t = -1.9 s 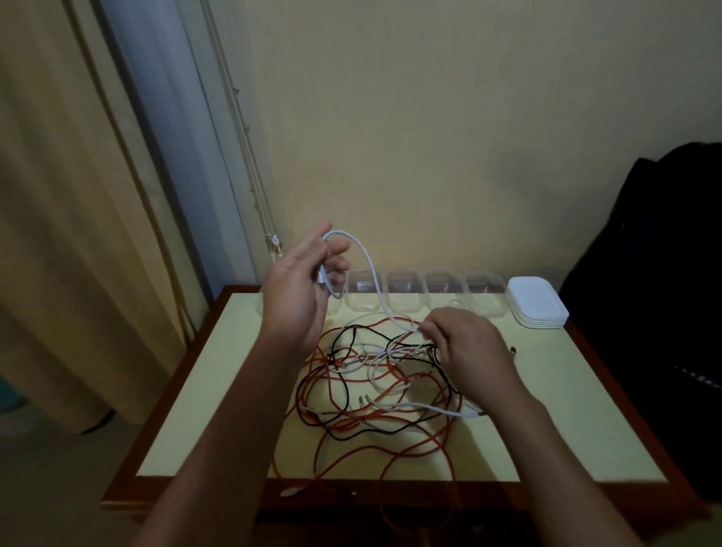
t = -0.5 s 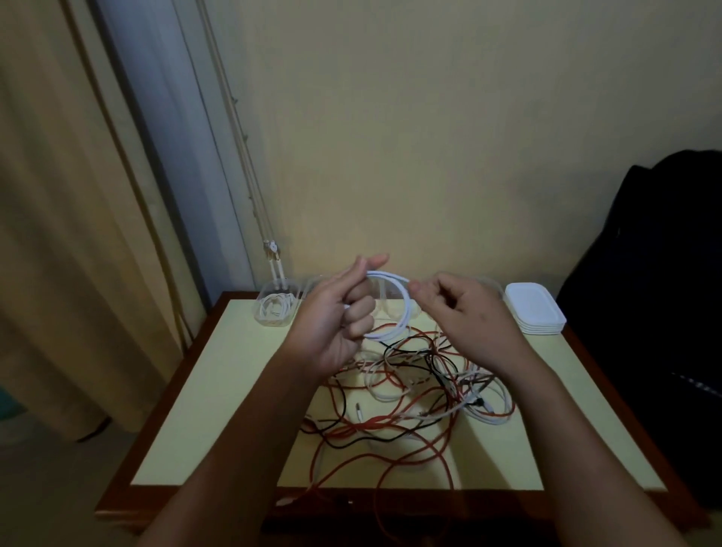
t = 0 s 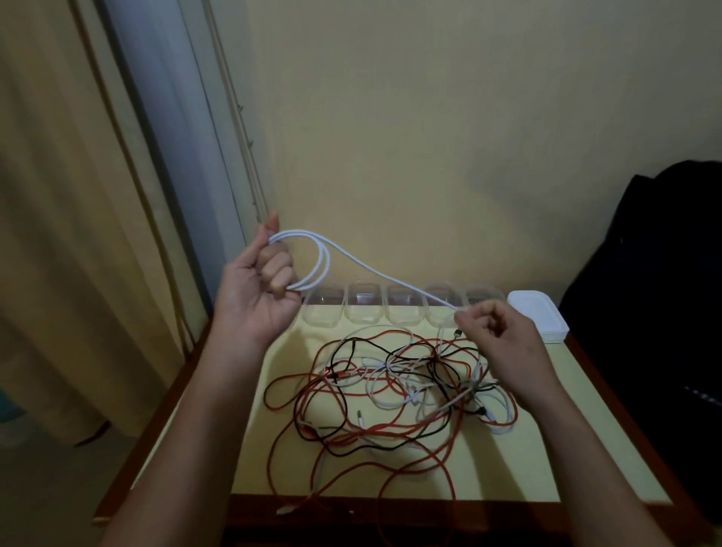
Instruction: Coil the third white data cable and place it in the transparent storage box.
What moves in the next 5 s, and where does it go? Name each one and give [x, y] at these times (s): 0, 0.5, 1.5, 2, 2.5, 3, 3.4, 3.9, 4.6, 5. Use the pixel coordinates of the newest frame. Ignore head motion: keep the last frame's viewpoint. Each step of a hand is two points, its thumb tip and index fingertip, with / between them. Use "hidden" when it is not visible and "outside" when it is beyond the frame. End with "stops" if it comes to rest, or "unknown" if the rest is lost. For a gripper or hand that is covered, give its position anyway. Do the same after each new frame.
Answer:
white data cable: [310, 257] [352, 254] [385, 322] [397, 319] [400, 320] [398, 321] [382, 308] [335, 281] [342, 255] [345, 246]
left hand: [278, 227]/[286, 215] [312, 243]/[315, 228] [373, 289]/[378, 266] [395, 265]/[403, 279] [380, 276]/[411, 274] [381, 276]/[412, 276] [364, 256]/[394, 272] [286, 228]/[333, 234] [307, 228]/[332, 220] [310, 218]/[332, 209]
right hand: [458, 315]/[465, 325] [422, 324]/[426, 339] [408, 309]/[440, 345] [415, 265]/[421, 299] [411, 275]/[420, 293] [417, 271]/[403, 294] [399, 264]/[404, 301] [410, 355]/[414, 367] [460, 225]/[451, 232] [485, 191]/[484, 194]

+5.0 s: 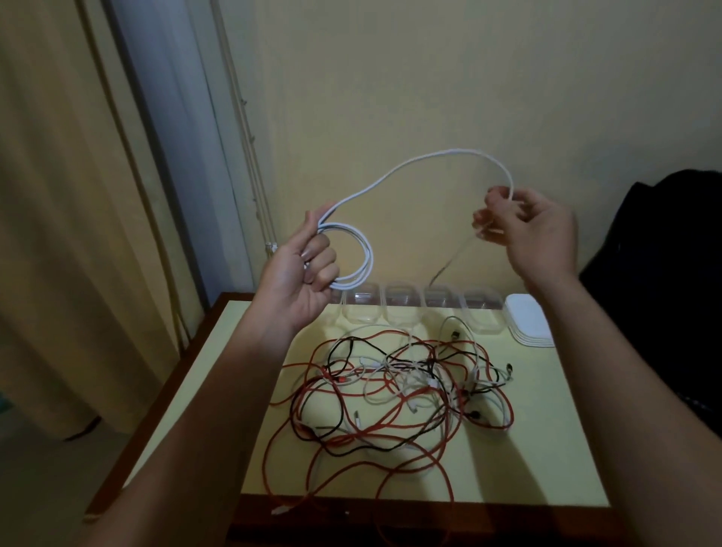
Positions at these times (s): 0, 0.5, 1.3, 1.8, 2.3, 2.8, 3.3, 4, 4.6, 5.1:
white data cable: [350, 246] [336, 255] [414, 353] [422, 419] outside outside [423, 545] [340, 469] outside outside
left hand: [315, 217]/[338, 208] [309, 237]/[321, 221] [399, 316]/[421, 310] [401, 354]/[415, 373] [444, 526]/[486, 492] outside/[500, 508] [365, 517]/[394, 478] [280, 449]/[290, 382] outside outside/[467, 506]
right hand: [492, 195]/[490, 198] [471, 300]/[472, 314] [436, 296]/[438, 337] [416, 341]/[444, 357] [550, 532]/outside outside [548, 545]/outside [511, 538]/outside outside outside

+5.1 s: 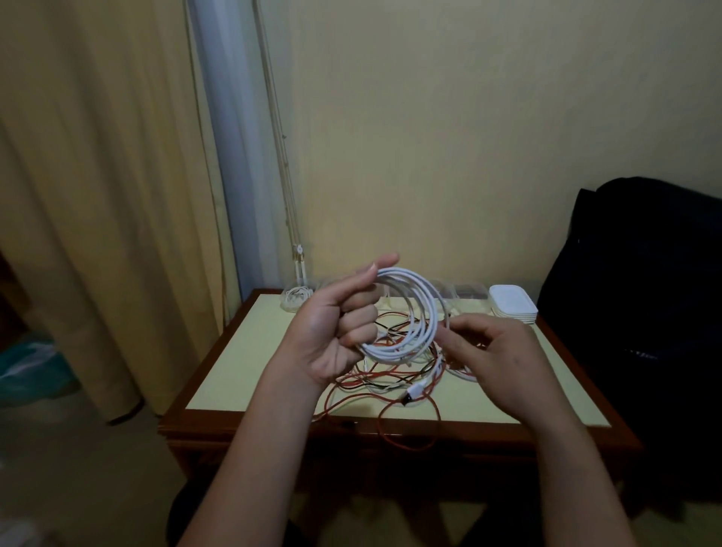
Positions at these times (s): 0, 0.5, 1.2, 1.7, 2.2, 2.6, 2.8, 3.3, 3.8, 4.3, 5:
white data cable: [403, 316] [422, 323] [424, 331] [424, 322] [418, 325] [411, 324] [391, 310] [395, 309] [402, 318] [398, 323] [407, 330]
left hand: [380, 275]/[404, 263] [405, 286]/[420, 276] [412, 295]/[430, 286] [408, 283]/[427, 272] [404, 287]/[416, 278] [395, 283]/[409, 274] [370, 269]/[386, 261] [366, 264]/[388, 257] [379, 286]/[394, 275] [376, 291]/[396, 283] [385, 306]/[399, 307]
right hand: [434, 332]/[432, 338] [466, 303]/[455, 307] [434, 326]/[420, 321] [443, 317]/[432, 312] [434, 323]/[416, 317] [411, 341]/[406, 326] [440, 326]/[437, 326] [471, 308]/[471, 303] [445, 313]/[436, 309] [416, 330]/[407, 316] [425, 331]/[418, 315]

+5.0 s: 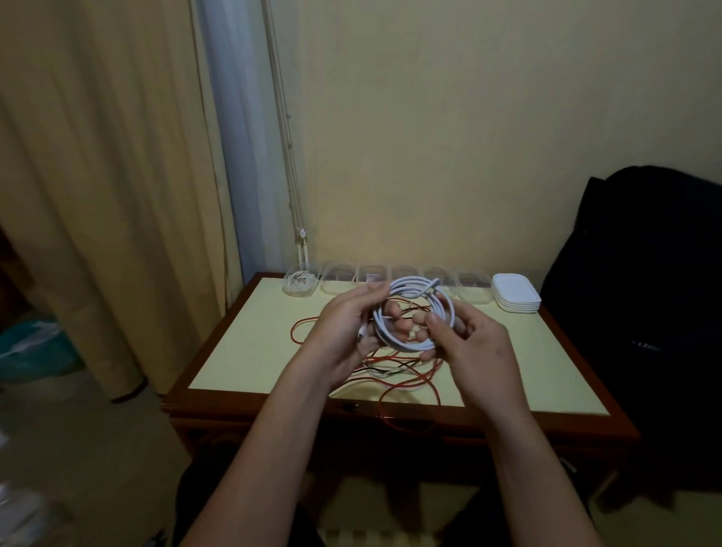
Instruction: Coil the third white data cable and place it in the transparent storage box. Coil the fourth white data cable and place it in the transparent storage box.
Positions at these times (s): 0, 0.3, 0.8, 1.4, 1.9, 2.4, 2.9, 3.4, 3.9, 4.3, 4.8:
white data cable: [412, 312] [408, 315] [394, 302] [419, 292] [425, 295] [431, 309] [399, 313] [394, 299] [373, 277] [347, 267] [337, 280]
left hand: [390, 288]/[404, 290] [388, 276]/[401, 287] [367, 261]/[379, 260] [386, 252]/[397, 250] [396, 261]/[404, 268] [406, 269]/[415, 280] [385, 270]/[394, 283] [376, 295]/[382, 307] [326, 314]/[313, 311] [320, 312]/[309, 304] [325, 308]/[313, 298]
right hand: [431, 314]/[424, 298] [428, 321]/[419, 332] [469, 324]/[453, 337] [447, 305]/[439, 294] [441, 307]/[431, 303] [432, 309]/[425, 318] [413, 333]/[419, 351] [409, 307]/[411, 301] [381, 277]/[384, 273] [356, 263]/[353, 259] [341, 268]/[340, 270]

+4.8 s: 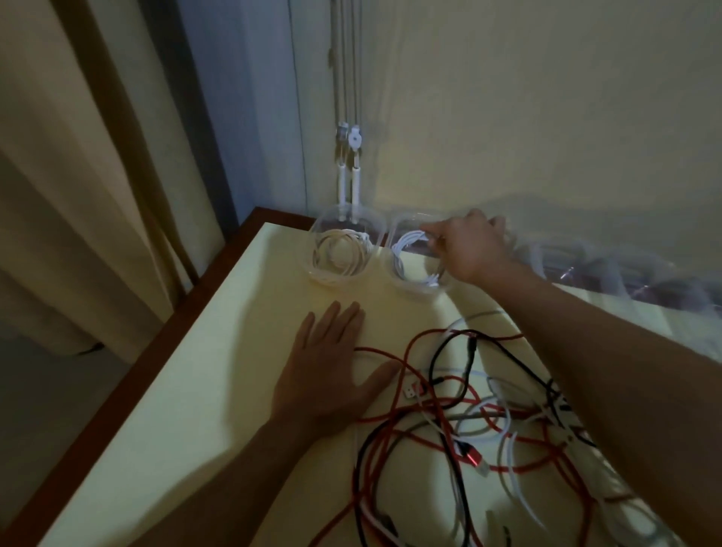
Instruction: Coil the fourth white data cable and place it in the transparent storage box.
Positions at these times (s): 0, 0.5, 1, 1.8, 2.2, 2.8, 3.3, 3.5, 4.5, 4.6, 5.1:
white data cable: hidden hidden hidden [532, 437] [532, 437] [561, 468] outside hidden outside hidden hidden
left hand: [393, 361]/[363, 305] [397, 364]/[365, 307] [397, 365]/[365, 308] [390, 395]/[335, 355] outside outside outside/[685, 429] unknown
right hand: [432, 234]/[424, 234] [408, 265]/[410, 246] [415, 281]/[421, 246] outside/[600, 521] outside outside unknown

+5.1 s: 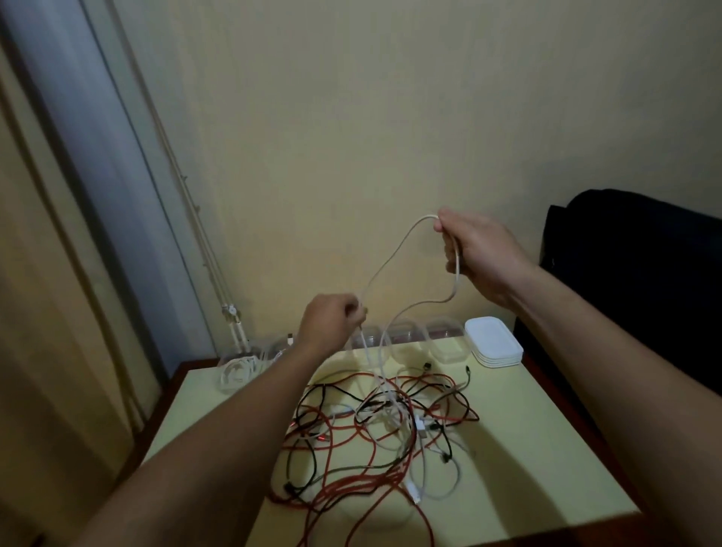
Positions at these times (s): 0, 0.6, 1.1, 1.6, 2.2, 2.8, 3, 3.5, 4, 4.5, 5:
white data cable: [434, 220] [415, 228] [426, 253] [422, 238] [399, 294] [461, 188] [450, 233] [431, 267] [397, 327] [373, 392] [373, 494]
left hand: [363, 308]/[358, 318] [415, 225]/[405, 234] [369, 288]/[379, 312] [389, 297]/[388, 311] [391, 277]/[402, 299] [361, 355]/[370, 368] [371, 320]/[386, 334] [369, 318]/[353, 332] [319, 373]/[315, 397] [260, 425]/[292, 408] [294, 469]/[317, 455]
right hand: [441, 210]/[436, 232] [422, 232]/[420, 222] [464, 262]/[468, 262] [437, 233]/[430, 244] [391, 292]/[387, 289] [492, 194]/[474, 204] [465, 231]/[453, 241] [455, 275]/[440, 285] [468, 360]/[456, 362] [435, 487]/[420, 499] outside

